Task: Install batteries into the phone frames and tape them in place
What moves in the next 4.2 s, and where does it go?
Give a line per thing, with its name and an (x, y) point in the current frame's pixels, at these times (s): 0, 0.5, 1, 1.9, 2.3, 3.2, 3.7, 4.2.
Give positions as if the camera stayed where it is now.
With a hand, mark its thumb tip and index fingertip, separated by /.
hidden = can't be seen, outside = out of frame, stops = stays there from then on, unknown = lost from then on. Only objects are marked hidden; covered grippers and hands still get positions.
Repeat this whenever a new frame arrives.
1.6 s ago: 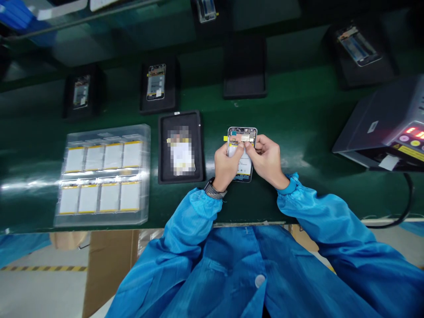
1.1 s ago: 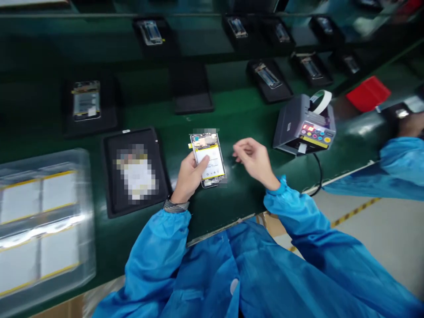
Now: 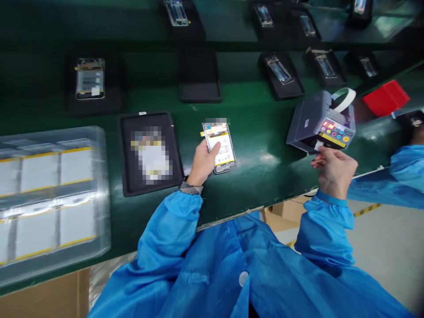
small piece of white tape: (319, 147) (279, 158) (231, 160) (230, 161) (229, 159) (226, 160) (222, 157) hidden
left hand: (224, 142)/(219, 139) (223, 142)/(220, 139) (223, 141)/(219, 137) (221, 140)/(218, 138) (222, 141)/(219, 138) (221, 140)/(217, 138) (216, 138)/(210, 135) (219, 137)/(211, 131)
right hand: (317, 151)/(320, 151) (281, 159)/(283, 160) (230, 161)/(233, 162) (229, 160)/(233, 163) (228, 160)/(233, 163) (221, 162)/(230, 155) (217, 150)/(222, 151) (220, 154)/(225, 155)

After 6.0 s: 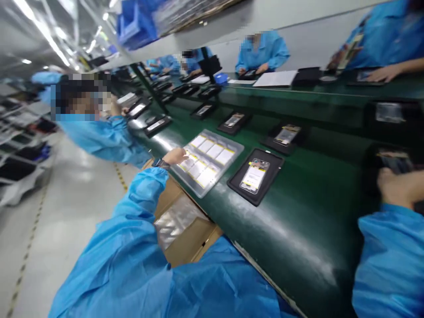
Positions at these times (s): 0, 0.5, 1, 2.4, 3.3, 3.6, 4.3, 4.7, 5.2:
phone frame: hidden hidden hidden (312, 191) (311, 208) (311, 209) stops
white battery with yellow edges: (186, 163) (186, 162) (189, 150) (305, 196) (308, 213) (307, 214) stops

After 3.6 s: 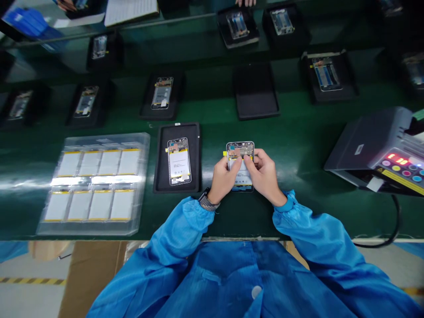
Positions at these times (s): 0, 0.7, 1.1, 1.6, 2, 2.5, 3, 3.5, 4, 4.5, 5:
right hand: (244, 157)/(245, 156) (244, 158)/(244, 157) (246, 159)/(244, 158) (242, 161)/(244, 162) (244, 160)/(243, 155) (243, 160)/(245, 161) (244, 158)/(243, 158) (247, 159)/(245, 156) (245, 167)/(242, 158) stops

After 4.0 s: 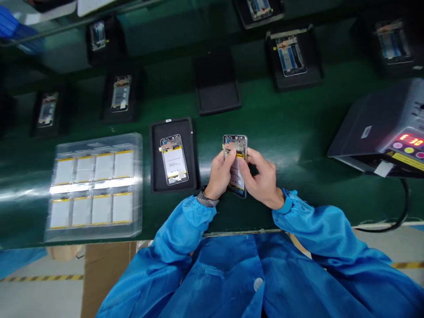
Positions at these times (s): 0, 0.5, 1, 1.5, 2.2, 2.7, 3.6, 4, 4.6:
phone frame: (235, 164) (236, 164) (234, 162) (241, 159) (242, 157) stops
white battery with yellow edges: (236, 170) (236, 170) (235, 168) (242, 165) (243, 159) stops
small piece of white tape: (384, 169) (384, 169) (384, 169) (384, 169) (384, 169) (385, 171) (253, 174) stops
left hand: (235, 150)/(240, 153) (234, 150)/(239, 152) (237, 152)/(238, 151) (244, 158)/(242, 149) (245, 158)/(242, 147) (246, 160)/(243, 148) stops
right hand: (241, 162)/(237, 153) (243, 163)/(239, 152) (243, 163)/(239, 150) (250, 152)/(247, 143) (385, 172)/(381, 179) (384, 170)/(382, 176) (254, 175)/(257, 178) (254, 175)/(257, 177) (252, 174)/(265, 167)

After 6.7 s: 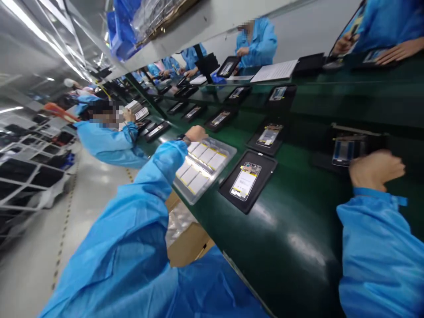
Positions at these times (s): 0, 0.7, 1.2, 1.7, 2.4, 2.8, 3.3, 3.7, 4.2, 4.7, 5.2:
phone frame: (347, 151) (356, 151) (299, 202) (298, 205) (296, 206) (304, 216) (309, 224) (298, 221) (297, 221) (296, 222) (298, 225)
white battery with yellow edges: hidden (181, 165) (274, 185) (296, 205) (293, 207) (300, 220) (304, 228) (295, 227) (294, 227) (293, 227) (295, 230)
left hand: (212, 128)/(209, 129) (178, 147)/(176, 146) (267, 183)/(266, 175) (292, 203)/(291, 194) (294, 202)/(287, 201) (305, 219)/(294, 209) (311, 229)/(300, 219) (306, 214)/(303, 213) (304, 216)/(299, 214) (302, 215)/(297, 214) (306, 218)/(304, 215)
right hand: (362, 159)/(373, 158) (362, 153)/(375, 160) (305, 213)/(309, 211) (306, 218)/(308, 216) (303, 220)/(307, 215) (318, 217)/(318, 217) (323, 217)/(326, 228) (310, 219)/(308, 221) (308, 219)/(308, 221) (306, 219)/(309, 230) (311, 219)/(315, 233)

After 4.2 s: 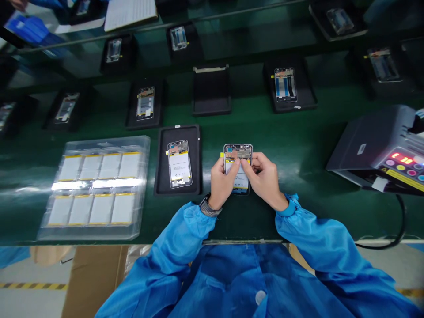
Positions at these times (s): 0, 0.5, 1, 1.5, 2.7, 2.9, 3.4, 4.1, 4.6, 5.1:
phone frame: (237, 169) (237, 170) (240, 171) (241, 169) (239, 166) (239, 166) (238, 165) (238, 165) (219, 158) (190, 141)
white battery with yellow edges: (238, 174) (238, 175) (240, 176) (242, 171) (240, 169) (240, 169) (240, 168) (238, 168) (221, 161) (191, 146)
small piece of white tape: (380, 184) (380, 184) (380, 184) (380, 184) (262, 187) (250, 182) (249, 180) (247, 182) (231, 173) (202, 162)
left hand: (240, 160)/(237, 161) (239, 161)/(236, 162) (242, 161)/(240, 160) (244, 164)/(240, 158) (243, 162)/(238, 156) (242, 162)/(238, 156) (241, 162)/(238, 156) (239, 161)/(236, 154) (219, 153)/(216, 146) (188, 138)/(187, 128)
right hand: (243, 161)/(245, 162) (242, 162)/(248, 168) (245, 159)/(252, 167) (318, 166)/(315, 168) (265, 189)/(268, 192) (249, 183)/(253, 187) (248, 182)/(252, 187) (245, 177)/(250, 178) (221, 169)/(230, 167) (188, 156)/(196, 152)

